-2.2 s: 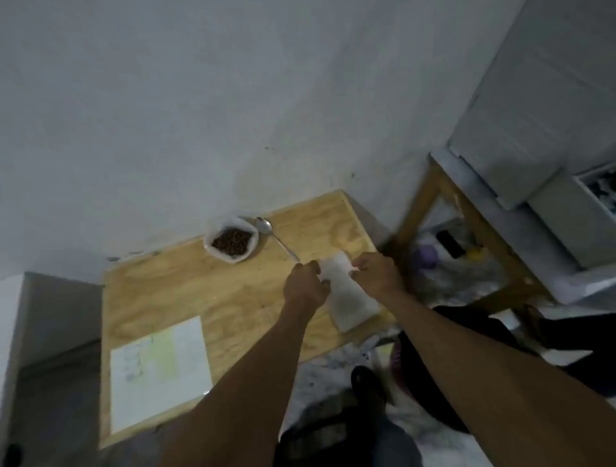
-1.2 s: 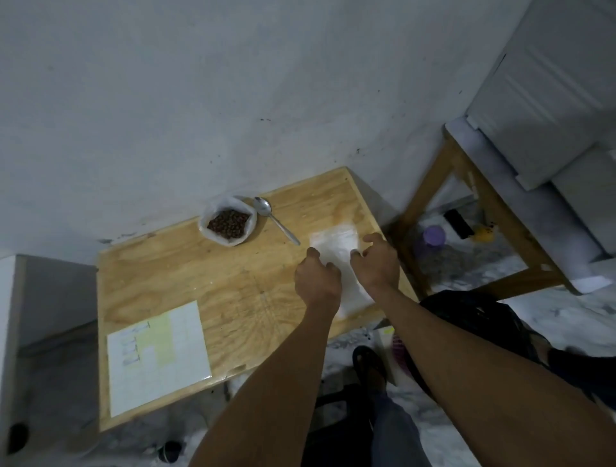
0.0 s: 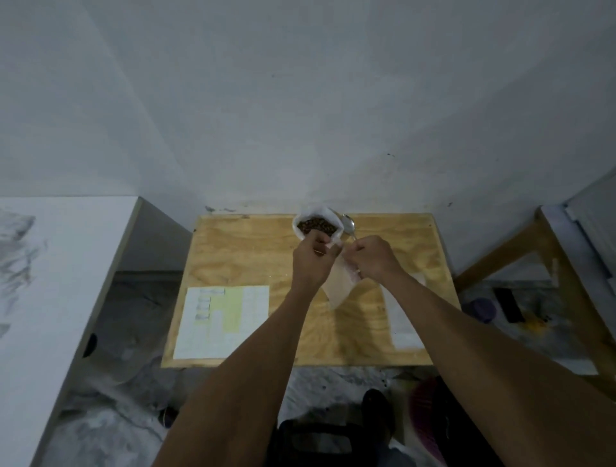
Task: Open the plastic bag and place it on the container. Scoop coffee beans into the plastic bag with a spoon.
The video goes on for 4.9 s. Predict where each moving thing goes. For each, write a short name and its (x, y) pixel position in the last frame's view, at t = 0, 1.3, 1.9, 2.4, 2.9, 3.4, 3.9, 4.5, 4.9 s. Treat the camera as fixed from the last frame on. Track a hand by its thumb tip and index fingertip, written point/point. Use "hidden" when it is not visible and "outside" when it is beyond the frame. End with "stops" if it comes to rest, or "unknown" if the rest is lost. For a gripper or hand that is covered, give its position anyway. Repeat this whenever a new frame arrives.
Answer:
clear zip plastic bag: (340, 279) (337, 277) (327, 258) (325, 261) (323, 266) (317, 261) stops
metal spoon: (349, 228) (349, 228) (349, 228) (349, 228) (349, 228) (355, 237) (353, 239) (357, 234) (367, 228)
left hand: (341, 244)/(329, 246) (324, 257)/(331, 243) (349, 273)/(328, 240) (350, 276)/(319, 236) (345, 277)/(314, 244) (337, 271)/(306, 240) (334, 265)/(306, 235) (337, 269)/(306, 240) (335, 266)/(302, 239)
right hand: (347, 256)/(351, 264) (339, 260)/(333, 244) (348, 251)/(334, 236) (320, 258)/(320, 256) (340, 243)/(338, 244) (358, 250)/(362, 248) (361, 250)/(367, 251) (358, 239)/(357, 233) (370, 226)/(366, 226)

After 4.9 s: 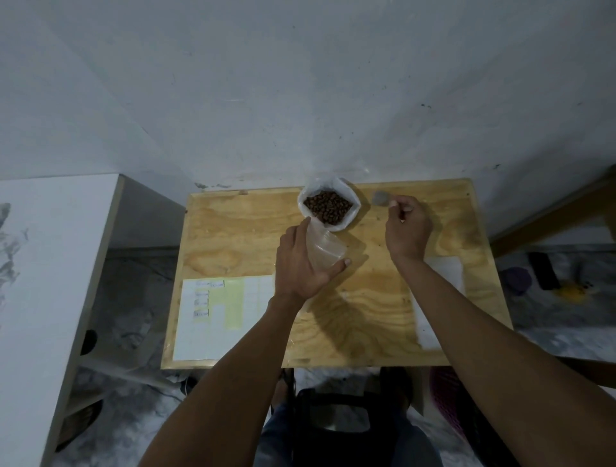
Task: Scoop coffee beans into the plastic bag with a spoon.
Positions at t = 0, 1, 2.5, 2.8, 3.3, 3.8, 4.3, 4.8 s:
clear zip plastic bag: (324, 249) (321, 240) (311, 235) (317, 240) (321, 237) (312, 235) (307, 237) (316, 236)
metal spoon: (390, 202) (356, 197) (350, 203) (358, 206) (355, 211) (355, 211) (356, 215) (358, 203)
left hand: (351, 258)/(310, 224) (348, 246)/(309, 214) (337, 242)/(296, 207) (345, 249)/(308, 213) (349, 245)/(314, 213) (338, 242)/(302, 210) (328, 246)/(293, 208) (338, 247)/(305, 208)
right hand: (395, 203)/(389, 203) (367, 200)/(365, 197) (363, 200)/(360, 201) (370, 208)/(367, 206) (360, 213)/(360, 212) (360, 212)/(362, 209) (369, 214)/(367, 213) (369, 208)/(369, 205)

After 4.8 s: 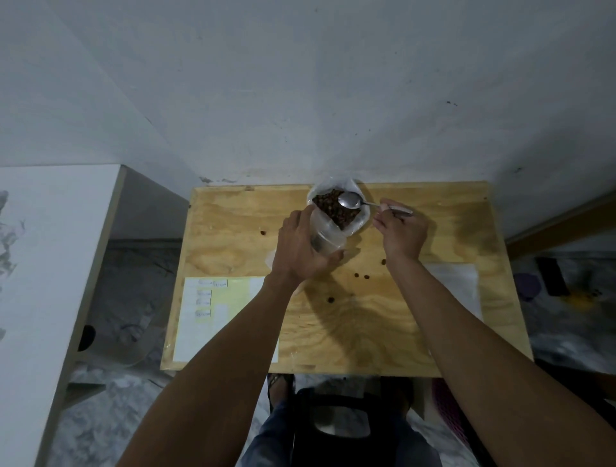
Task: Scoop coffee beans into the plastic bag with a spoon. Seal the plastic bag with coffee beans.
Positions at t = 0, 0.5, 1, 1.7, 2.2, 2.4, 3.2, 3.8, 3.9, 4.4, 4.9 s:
clear zip plastic bag: (325, 238) (329, 234) (322, 236) (318, 240) (311, 232) (312, 229) (320, 246) (325, 251) (325, 250) (330, 245) (333, 246)
metal spoon: (372, 205) (365, 213) (367, 209) (361, 208) (356, 211) stops
left hand: (348, 250)/(314, 208) (353, 248)/(321, 208) (347, 247)/(314, 208) (347, 244)/(305, 207) (338, 237)/(294, 202) (340, 236)/(297, 200) (315, 216)/(304, 204) (319, 214)/(301, 199) (318, 211)/(301, 195) (328, 215)/(323, 210) (314, 218)/(323, 214)
right hand: (383, 210)/(382, 207) (371, 210)/(370, 215) (373, 211)/(376, 209) (372, 205)/(369, 206) (367, 208)/(372, 216) (373, 203)/(421, 200) (334, 212)/(342, 192) (341, 208)/(348, 195) (339, 210)/(343, 199) (337, 213)/(338, 207) (354, 219)/(342, 204)

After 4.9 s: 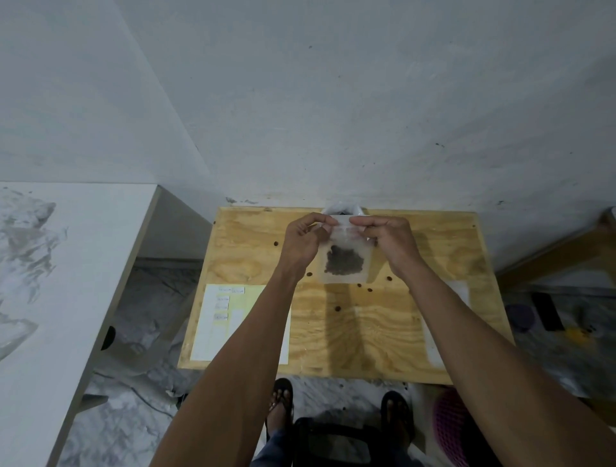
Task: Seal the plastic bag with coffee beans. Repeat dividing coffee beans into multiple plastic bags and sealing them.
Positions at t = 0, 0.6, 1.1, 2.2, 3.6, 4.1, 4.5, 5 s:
clear zip plastic bag: (345, 251) (342, 275) (348, 336) stops
clear zip plastic bag: (447, 321) (447, 321) (447, 321) (448, 322) (375, 294) (343, 287) (339, 285) (339, 281)
left hand: (328, 231)/(336, 227) (326, 247)/(332, 239) (322, 315)/(326, 304) (431, 311)/(422, 296) (354, 267)/(365, 260) (338, 252)/(322, 245) (330, 256)/(330, 250) (331, 253)/(337, 245)
right hand: (361, 233)/(352, 219) (365, 250)/(351, 235) (361, 308)/(353, 299) (468, 320)/(464, 321) (390, 261)/(387, 260) (352, 259)/(349, 260) (348, 260)/(350, 250) (352, 256)/(340, 252)

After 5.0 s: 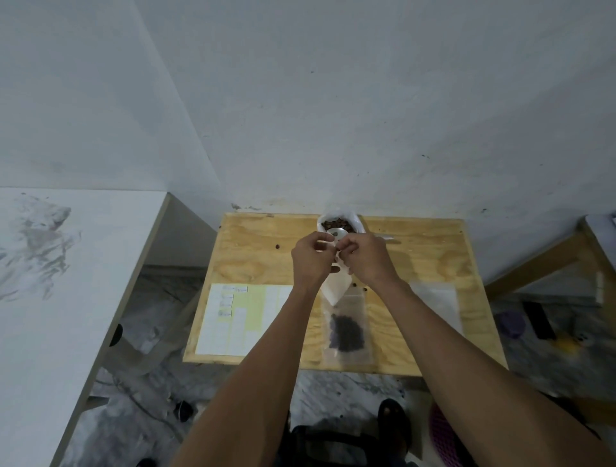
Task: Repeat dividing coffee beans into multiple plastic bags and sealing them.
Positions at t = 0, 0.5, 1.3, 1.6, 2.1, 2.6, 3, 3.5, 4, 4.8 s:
clear zip plastic bag: (336, 276) (334, 275) (346, 264) (336, 245) (330, 257) (328, 252) (332, 244) (335, 247) (327, 247) (323, 242)
metal spoon: (364, 237) (364, 237) (364, 237) (364, 237) (364, 237) (358, 232) (357, 224) (357, 232) (365, 229) (370, 227)
left hand: (329, 251)/(334, 244) (332, 250)/(336, 241) (341, 246)/(338, 247) (362, 263)/(333, 233) (353, 268)/(324, 238) (352, 260)/(320, 233) (354, 252)/(326, 230) (354, 257)/(327, 233) (348, 257)/(319, 231) (344, 250)/(312, 220)
right hand: (347, 253)/(337, 250) (341, 256)/(331, 244) (365, 241)/(354, 228) (353, 236)/(346, 224) (370, 247)/(371, 246) (365, 237)/(368, 235) (365, 225)/(363, 224) (364, 235)/(363, 233) (372, 231)/(372, 232) (380, 231)/(379, 230)

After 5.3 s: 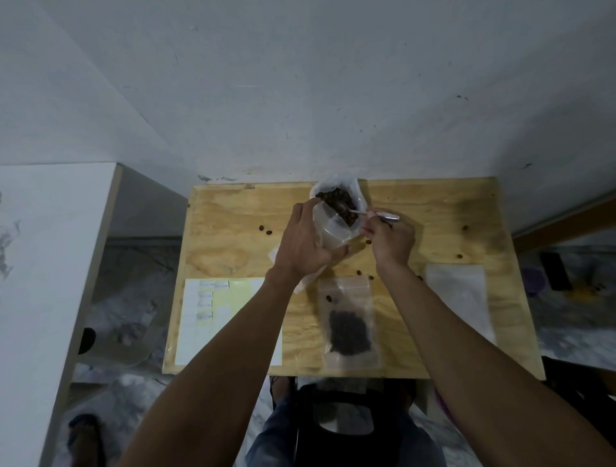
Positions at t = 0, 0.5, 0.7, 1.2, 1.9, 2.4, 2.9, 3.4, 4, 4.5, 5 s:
clear zip plastic bag: (330, 233) (329, 233) (321, 232) (325, 237) (328, 230) (331, 228) (321, 231) (325, 238) (316, 232) (321, 229) (341, 259)
metal spoon: (366, 213) (363, 210) (366, 206) (361, 216) (366, 205) (363, 207) (372, 201) (359, 217) (362, 215) hidden hidden
left hand: (356, 246)/(319, 204) (356, 249)/(319, 206) (346, 246)/(308, 205) (357, 244)/(311, 206) (355, 243)/(320, 201) (354, 242)/(320, 201) (345, 240)/(309, 205) (354, 247)/(311, 211) (342, 242)/(294, 199) (351, 233)/(296, 184) (329, 220)/(326, 216)
right hand: (370, 215)/(369, 213) (369, 211)/(368, 211) (375, 207)/(374, 207) (374, 214)/(369, 217) (373, 210)/(368, 205) (367, 208)/(366, 207) (384, 202)/(380, 201) (369, 213)/(363, 214) (364, 216)/(372, 220) (337, 215)/(339, 208) (342, 214)/(343, 206)

